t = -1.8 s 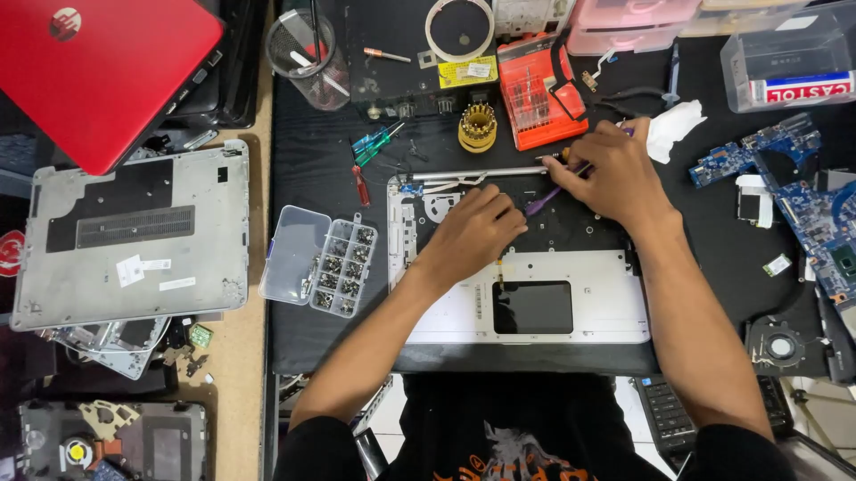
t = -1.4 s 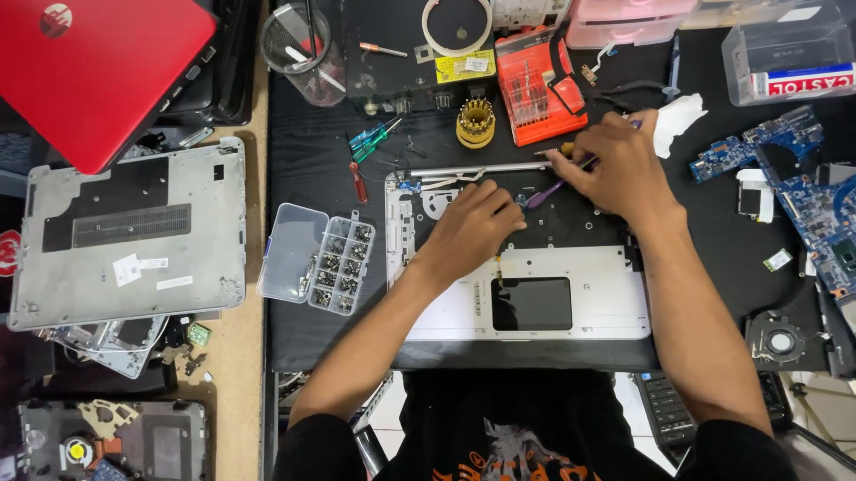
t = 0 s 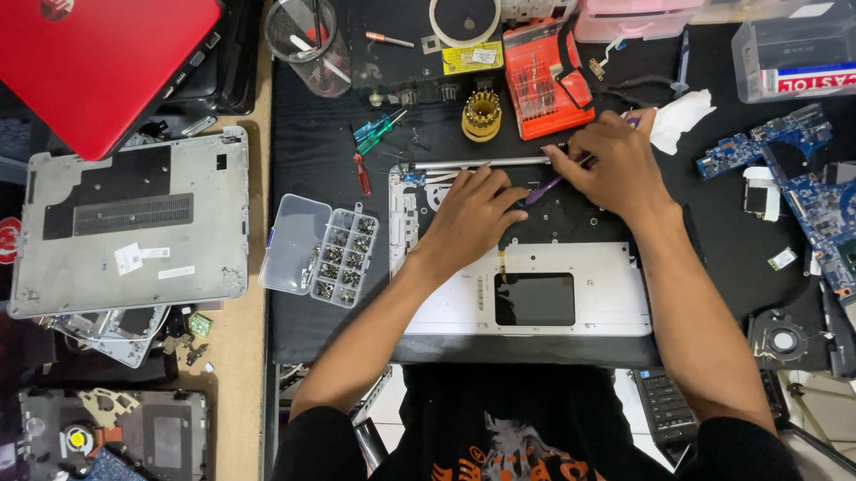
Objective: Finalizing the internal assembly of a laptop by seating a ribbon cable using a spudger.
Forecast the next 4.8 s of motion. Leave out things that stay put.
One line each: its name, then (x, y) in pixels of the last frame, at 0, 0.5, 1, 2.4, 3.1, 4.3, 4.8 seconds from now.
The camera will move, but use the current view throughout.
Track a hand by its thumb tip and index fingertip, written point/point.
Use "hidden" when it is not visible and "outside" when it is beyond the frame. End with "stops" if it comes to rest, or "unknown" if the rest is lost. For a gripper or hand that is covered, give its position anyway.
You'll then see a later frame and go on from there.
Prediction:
purple toothbrush: (578, 164) (580, 164) (582, 161) (586, 165) (565, 178) (584, 173) (570, 183)
left hand: (529, 213)/(522, 198) (530, 214)/(524, 198) (529, 214)/(523, 199) (514, 215)/(518, 207) (510, 215)/(517, 209) (526, 214)/(520, 217) (522, 214)/(520, 216)
right hand: (546, 149)/(580, 165) (548, 148)/(581, 161) (551, 144)/(586, 161) (553, 160)/(586, 166) (527, 173)/(559, 179) (548, 169)/(580, 178) (535, 181)/(568, 186)

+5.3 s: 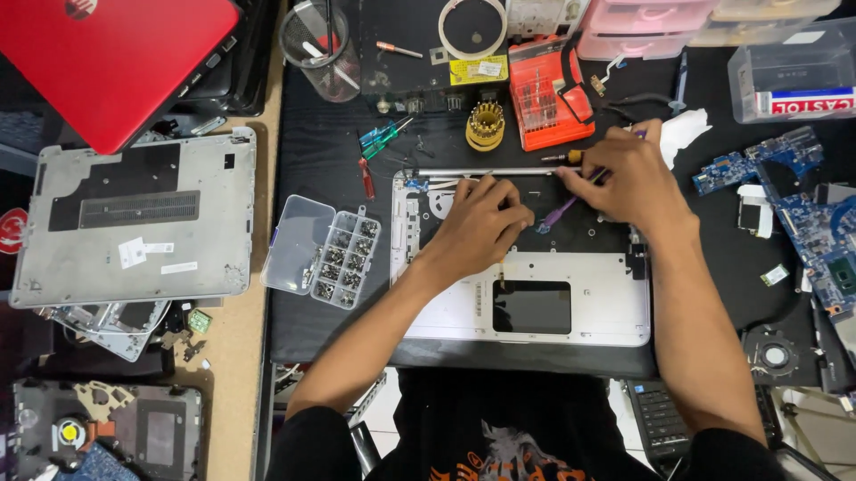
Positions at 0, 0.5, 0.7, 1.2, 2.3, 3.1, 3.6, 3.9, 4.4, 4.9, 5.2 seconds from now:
purple toothbrush: (591, 182) (591, 182) (575, 190) (587, 183) (585, 178) (597, 168) (590, 175) (577, 181) (583, 179) (585, 179) (571, 190)
small blue circuit board: (534, 224) hidden hidden hidden (523, 218) (523, 201) (524, 216) hidden hidden hidden hidden
left hand: (525, 220)/(522, 225) (523, 222)/(522, 219) (523, 220)/(522, 219) (521, 219)/(521, 219) (521, 221)/(520, 221) (521, 221)/(519, 219) (527, 231)/(523, 208) (532, 228)/(527, 204) (530, 224)/(520, 213) stops
right hand: (559, 172)/(591, 182) (558, 173)/(589, 184) (541, 185)/(574, 194) (553, 178)/(585, 185) (550, 164)/(583, 183) (568, 146)/(597, 170) (560, 151)/(588, 175) (545, 165)/(573, 180) (547, 164)/(579, 179) (552, 166)/(581, 177) (539, 180)/(566, 187)

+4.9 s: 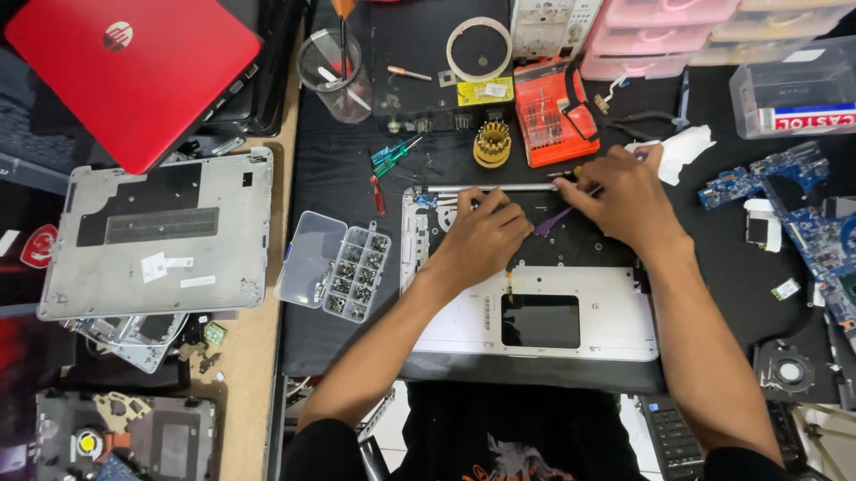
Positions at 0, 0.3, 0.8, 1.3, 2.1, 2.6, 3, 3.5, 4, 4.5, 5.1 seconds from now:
purple toothbrush: (590, 195) (576, 206) (570, 207) (572, 204) (580, 203) (586, 198) (588, 197) (580, 202) (576, 205) (590, 195) (570, 210)
right hand: (557, 183)/(586, 194) (545, 196)/(572, 204) (538, 199)/(568, 207) (542, 195)/(569, 205) (552, 187)/(580, 198) (556, 183)/(586, 194) (558, 182)/(587, 193) (546, 193)/(570, 200) (543, 198)/(568, 203) (560, 187)/(587, 194) (535, 205)/(566, 212)

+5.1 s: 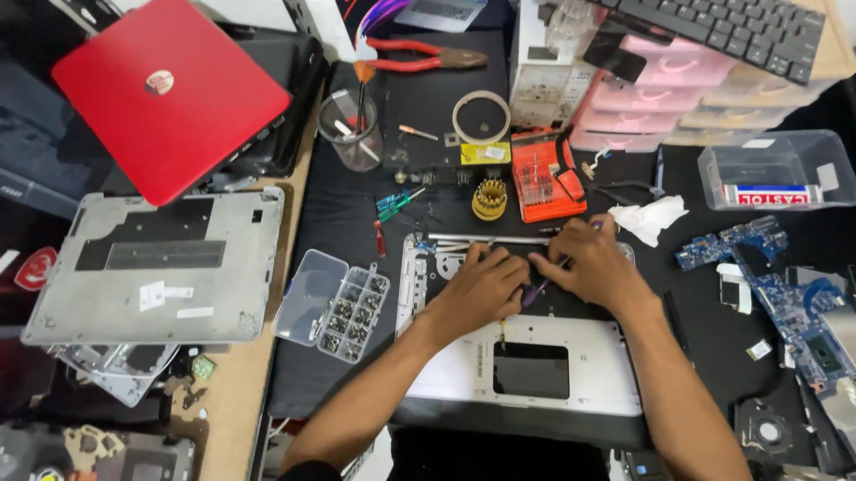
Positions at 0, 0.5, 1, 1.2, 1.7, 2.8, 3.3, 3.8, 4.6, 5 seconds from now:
purple toothbrush: (560, 265) (583, 251) (576, 256) (576, 255) (581, 251) (569, 258) (575, 253) (584, 248) (597, 241) (585, 247)
left hand: (521, 286)/(524, 280) (521, 288)/(527, 279) (520, 286)/(528, 279) (520, 287)/(529, 279) (521, 288)/(529, 279) (518, 287)/(524, 279) (520, 288)/(523, 282) (519, 286)/(524, 278) (519, 279)/(533, 271) (524, 271)/(528, 242)
right hand: (528, 258)/(557, 266) (553, 240)/(579, 249) (546, 244)/(572, 255) (547, 246)/(572, 253) (553, 237)/(580, 251) (542, 248)/(567, 257) (546, 242)/(571, 251) (555, 237)/(580, 250) (574, 220)/(598, 237) (562, 224)/(581, 246)

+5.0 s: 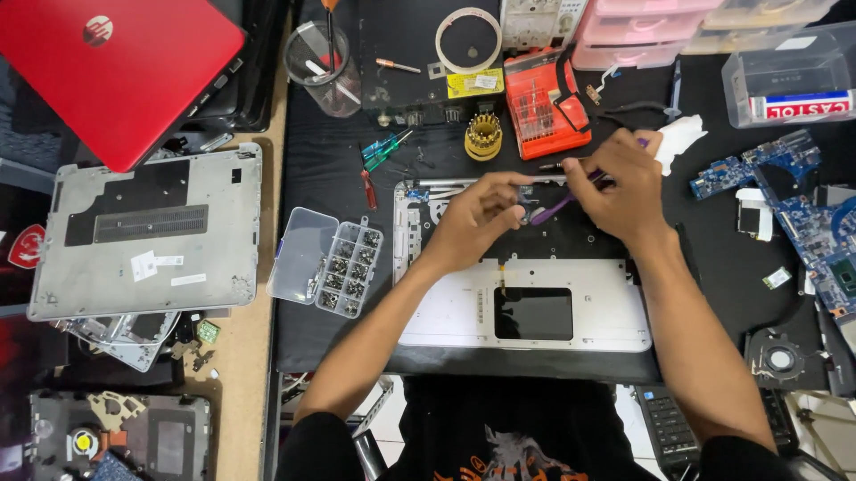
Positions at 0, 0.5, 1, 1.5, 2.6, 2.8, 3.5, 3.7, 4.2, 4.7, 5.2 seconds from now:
purple toothbrush: (588, 183) (582, 189) (594, 191) (576, 190) (577, 203) (574, 205) (587, 174) (589, 174) (588, 171) (594, 163) (579, 171)
small blue circuit board: (526, 195) (531, 212) (534, 218) (517, 199) (527, 192) (527, 196) (524, 208) (525, 206) (523, 203) (514, 189) (511, 185)
left hand: (522, 213)/(526, 181) (524, 229)/(536, 201) (524, 230)/(537, 205) (511, 208)/(515, 180) (522, 204)/(519, 172) (517, 202)/(521, 189) (520, 215)/(523, 210) (519, 212)/(523, 208) (518, 208)/(522, 204) (512, 199)/(512, 199) (512, 197)/(506, 203)
right hand: (563, 159)/(585, 181) (554, 167)/(581, 188) (567, 164)/(589, 183) (585, 230)/(563, 177) (540, 191)/(547, 187) (538, 199)/(543, 192) (554, 184)/(583, 182) (559, 184)/(585, 179) (554, 179)/(585, 174) (569, 155)/(582, 165) (552, 162)/(564, 175)

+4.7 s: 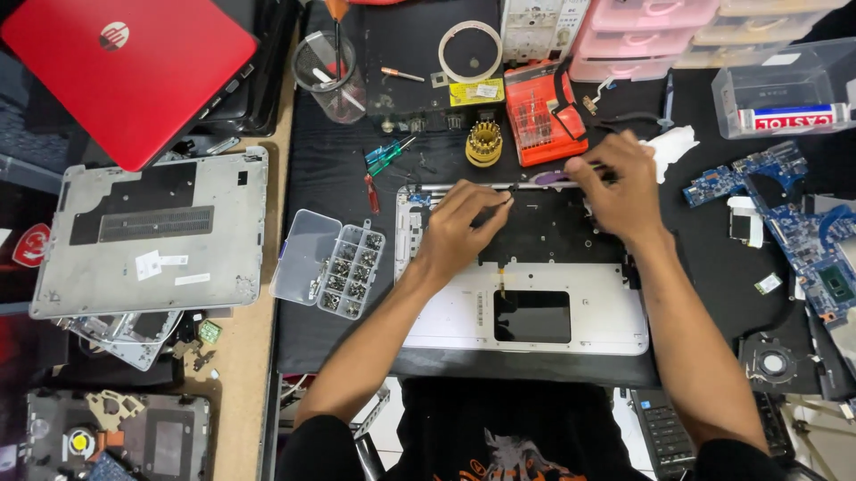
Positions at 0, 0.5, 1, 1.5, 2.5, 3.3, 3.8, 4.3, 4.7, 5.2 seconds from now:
purple toothbrush: (588, 170) (575, 177) (571, 180) (573, 176) (582, 181) (591, 175) (600, 168) (614, 152) (570, 192) (560, 197)
small blue circuit board: (512, 192) (509, 189) (508, 192) (511, 192) (518, 207) (519, 200) (527, 199) (530, 212) (525, 215) (513, 226)
left hand: (510, 202)/(510, 202) (510, 201)/(504, 207) (511, 201)/(502, 209) (514, 206)/(510, 208) (521, 213)/(522, 211) (512, 207)/(513, 199) (512, 209)/(513, 199) (515, 211)/(521, 208) (511, 220)/(515, 217) (517, 221)/(512, 227)
right hand: (565, 161)/(577, 172) (549, 168)/(560, 181) (543, 173)/(560, 178) (548, 173)/(562, 177) (558, 176)/(572, 178) (567, 174)/(583, 173) (572, 166)/(588, 167) (597, 140)/(604, 153) (540, 195)/(564, 197) (528, 210)/(553, 201)

